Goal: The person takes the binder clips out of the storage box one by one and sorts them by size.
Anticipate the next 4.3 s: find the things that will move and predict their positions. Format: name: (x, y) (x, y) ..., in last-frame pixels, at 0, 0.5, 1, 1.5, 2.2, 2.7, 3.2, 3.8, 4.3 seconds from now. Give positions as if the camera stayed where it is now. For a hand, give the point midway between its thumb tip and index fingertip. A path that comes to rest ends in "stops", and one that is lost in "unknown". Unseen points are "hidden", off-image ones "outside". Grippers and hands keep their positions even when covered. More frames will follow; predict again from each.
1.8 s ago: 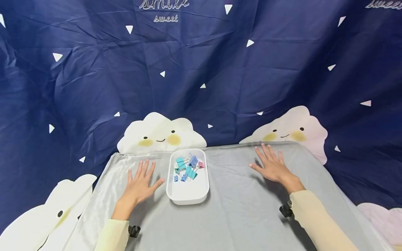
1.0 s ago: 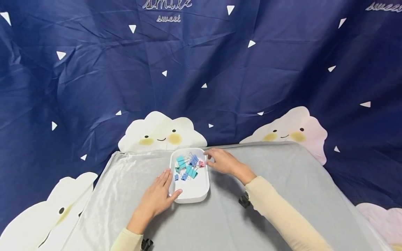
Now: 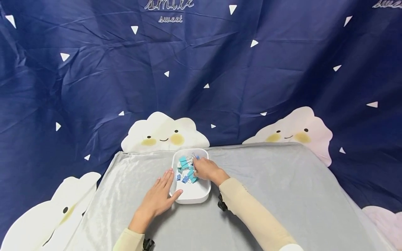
large teal binder clip: (193, 178) (193, 175) (196, 170) (198, 171) (200, 167) (206, 163) (214, 159) (224, 156) (228, 155)
right hand: (199, 173) (200, 174) (199, 171) (199, 169) (204, 164) (212, 158) (221, 155) (232, 152) (237, 152)

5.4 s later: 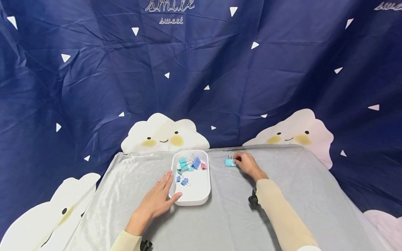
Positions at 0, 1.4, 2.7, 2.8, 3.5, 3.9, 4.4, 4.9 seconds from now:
right hand: (238, 160) (220, 151) (186, 160) (186, 162) (191, 170) (189, 166) (188, 164) (187, 162)

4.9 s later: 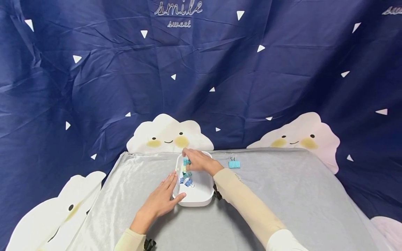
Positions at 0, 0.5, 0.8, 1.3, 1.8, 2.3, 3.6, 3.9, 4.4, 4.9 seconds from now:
large teal binder clip: (187, 162) (190, 162) (191, 164) (195, 161) (204, 159) (215, 157) (248, 158) (250, 158) (250, 162) (250, 163)
right hand: (191, 163) (194, 162) (196, 160) (201, 158) (210, 156) (222, 154) (255, 155) (259, 156) (259, 160) (259, 162)

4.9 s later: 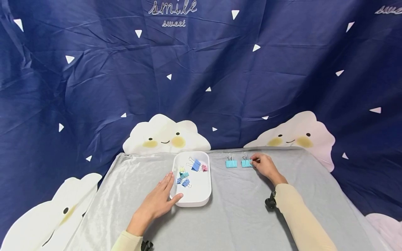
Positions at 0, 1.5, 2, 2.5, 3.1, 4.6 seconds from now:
right hand: (255, 161) (233, 151) (210, 150) (196, 154) (193, 159) (198, 163)

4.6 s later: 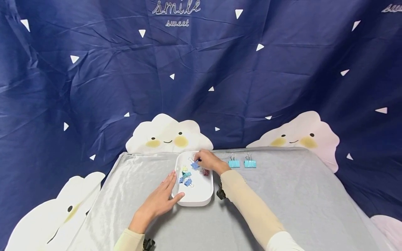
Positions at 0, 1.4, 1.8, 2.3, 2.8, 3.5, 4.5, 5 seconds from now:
large blue binder clip: (195, 165) (198, 163) (201, 161) (206, 158) (217, 156) (236, 154) (261, 158) (267, 161)
right hand: (201, 163) (203, 158) (206, 156) (212, 153) (222, 152) (243, 151) (269, 155) (275, 158)

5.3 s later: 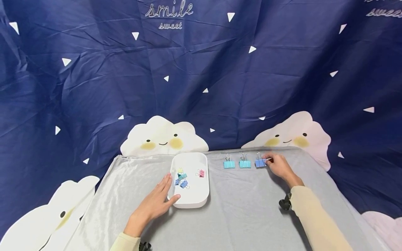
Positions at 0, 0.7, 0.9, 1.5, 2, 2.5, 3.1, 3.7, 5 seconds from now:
right hand: (269, 160) (268, 160) (268, 160) (265, 153) (239, 151) (206, 159) (183, 173) (186, 183) (190, 166)

